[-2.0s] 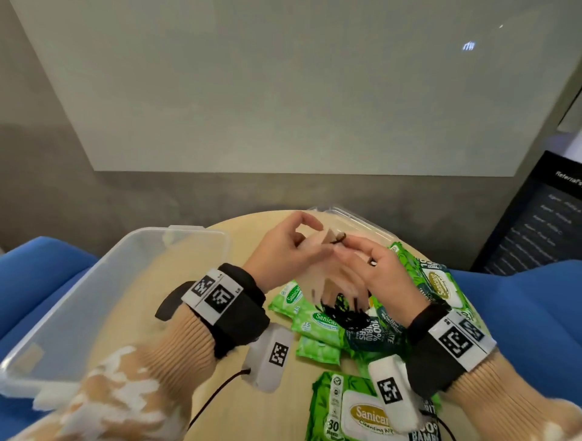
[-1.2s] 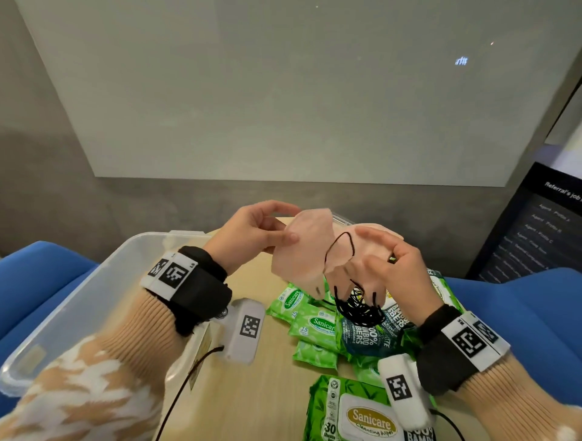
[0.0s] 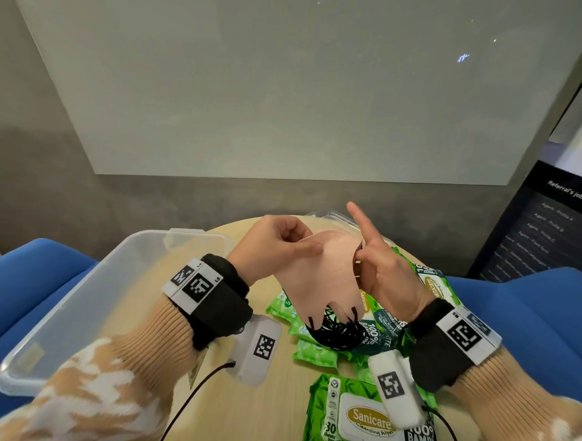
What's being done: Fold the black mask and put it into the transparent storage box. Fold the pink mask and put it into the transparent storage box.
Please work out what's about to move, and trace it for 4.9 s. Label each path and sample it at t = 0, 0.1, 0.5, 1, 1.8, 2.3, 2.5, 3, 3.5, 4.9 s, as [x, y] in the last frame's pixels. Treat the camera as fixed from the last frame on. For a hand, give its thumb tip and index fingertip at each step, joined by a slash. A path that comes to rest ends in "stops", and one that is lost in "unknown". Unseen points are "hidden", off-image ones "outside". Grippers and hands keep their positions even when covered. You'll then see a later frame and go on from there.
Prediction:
stack of pink masks with black ear loops: [323, 275] [323, 276] [325, 287] [312, 262] [296, 240] [319, 263] [318, 261] [302, 255] hidden hidden
left hand: [323, 246]/[313, 245] [323, 246]/[314, 245] [328, 251]/[315, 242] [321, 260]/[324, 236] [296, 249]/[298, 212] [286, 298]/[299, 240] [298, 302]/[306, 222] [303, 262]/[310, 250] unknown
right hand: [352, 255]/[342, 202] [352, 254]/[342, 203] [330, 264]/[344, 206] [313, 275]/[323, 222] [319, 269]/[339, 214] [328, 240]/[347, 200] [329, 238]/[349, 192] [311, 277]/[323, 210] unknown

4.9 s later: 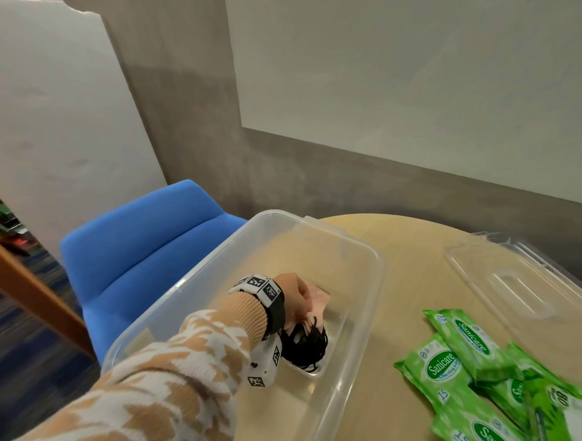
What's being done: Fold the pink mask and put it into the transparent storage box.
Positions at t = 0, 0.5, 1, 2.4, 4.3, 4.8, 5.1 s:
stack of pink masks with black ear loops: hidden hidden [305, 325] [305, 325] [305, 325] [297, 312] [296, 290]
small clear plastic tub: [318, 355] [318, 355] [318, 355] [318, 355] [318, 355] [299, 342] [295, 322]
large green Sanicare wipes pack: [555, 414] [555, 414] [555, 414] outside hidden [245, 403] [245, 403]
large green Sanicare wipes pack: outside outside outside outside [453, 285] [407, 227] [419, 210]

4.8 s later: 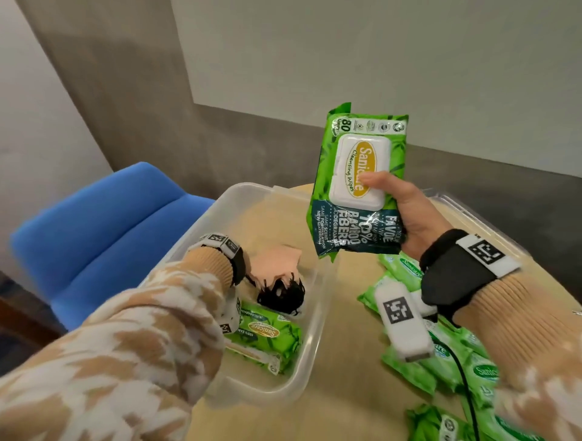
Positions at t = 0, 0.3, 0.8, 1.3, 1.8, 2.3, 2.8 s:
stack of pink masks with black ear loops: [276, 270] [274, 250] [246, 124] [279, 84] [271, 137] [312, 151] [333, 148]
small clear plastic tub: [280, 293] [277, 275] [245, 160] [283, 123] [275, 162] [313, 177] [331, 170]
large green Sanicare wipes pack: [361, 182] [368, 168] [356, 167] [267, 224] [284, 263] stops
left hand: [238, 277]/[233, 274] [238, 249]/[234, 250] [165, 140]/[186, 139] [211, 106]/[219, 113] [215, 155]/[222, 167] [261, 162]/[269, 176] [236, 332]/[267, 306]
right hand: [354, 176]/[356, 172] [360, 166]/[374, 160] [335, 166]/[363, 153] [271, 242]/[269, 202] [305, 243]/[297, 234] [360, 158]/[328, 170] [379, 165]/[343, 168]

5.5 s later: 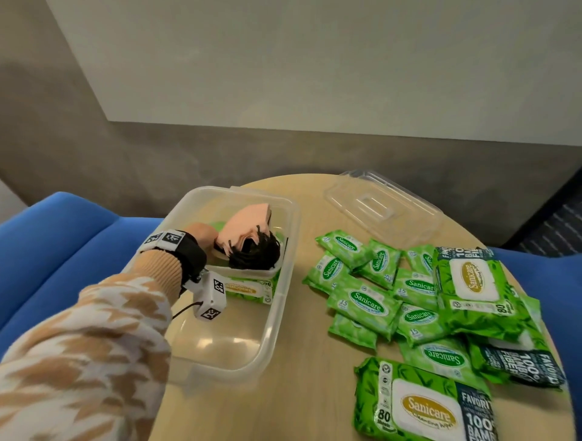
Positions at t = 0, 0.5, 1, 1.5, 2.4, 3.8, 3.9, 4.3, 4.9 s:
large green Sanicare wipes pack: [426, 407] [426, 407] [426, 407] [426, 424] [401, 297] [203, 305] [200, 283] [239, 227] [231, 232]
large green Sanicare wipes pack: [475, 289] [475, 289] [475, 289] [471, 287] [541, 140] [349, 187] [351, 187] [354, 190] [352, 208]

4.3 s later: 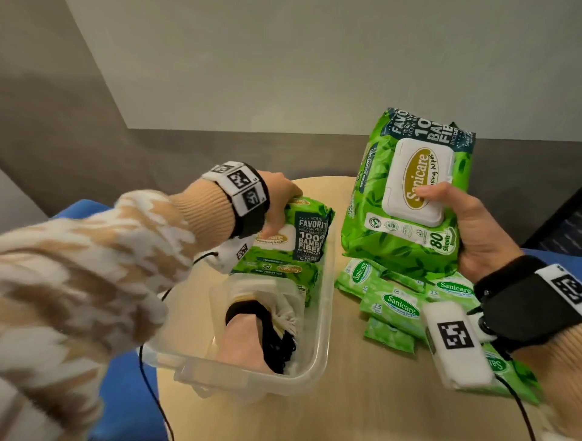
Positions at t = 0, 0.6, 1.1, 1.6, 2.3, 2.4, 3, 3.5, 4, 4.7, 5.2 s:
stack of pink masks with black ear loops: [247, 346] [247, 346] [247, 346] [250, 343] [244, 267] [260, 252] [340, 178] [426, 178] [435, 181] [440, 161] [401, 165]
small clear plastic tub: [257, 305] [257, 305] [257, 305] [285, 315] [264, 216] [269, 199] [307, 208] [400, 215] [409, 216] [419, 198] [386, 195]
large green Sanicare wipes pack: [284, 232] [277, 237] [277, 237] [277, 237] [277, 237] [277, 237] [277, 237] [277, 237] [277, 237] [284, 241] [266, 296]
large green Sanicare wipes pack: [409, 193] [403, 211] [411, 220] [422, 220] [417, 261] [411, 270] [431, 240] [406, 280] [418, 298] [425, 297] [425, 297]
left hand: [267, 238]/[287, 213] [290, 248]/[291, 232] [239, 306]/[265, 268] [264, 323]/[272, 294] [237, 243]/[239, 228] [244, 231]/[245, 219] [294, 171]/[294, 206] [359, 178]/[367, 208] [364, 182]/[370, 210] [285, 248]/[288, 212] [263, 308]/[280, 283]
right hand: [414, 193]/[398, 173] [409, 212]/[396, 197] [417, 219]/[403, 204] [425, 219]/[410, 205] [416, 256]/[407, 249] [411, 262]/[403, 256] [442, 230]/[419, 218] [414, 261]/[402, 263] [422, 293]/[431, 300] [477, 177]/[438, 178] [438, 178]/[404, 179]

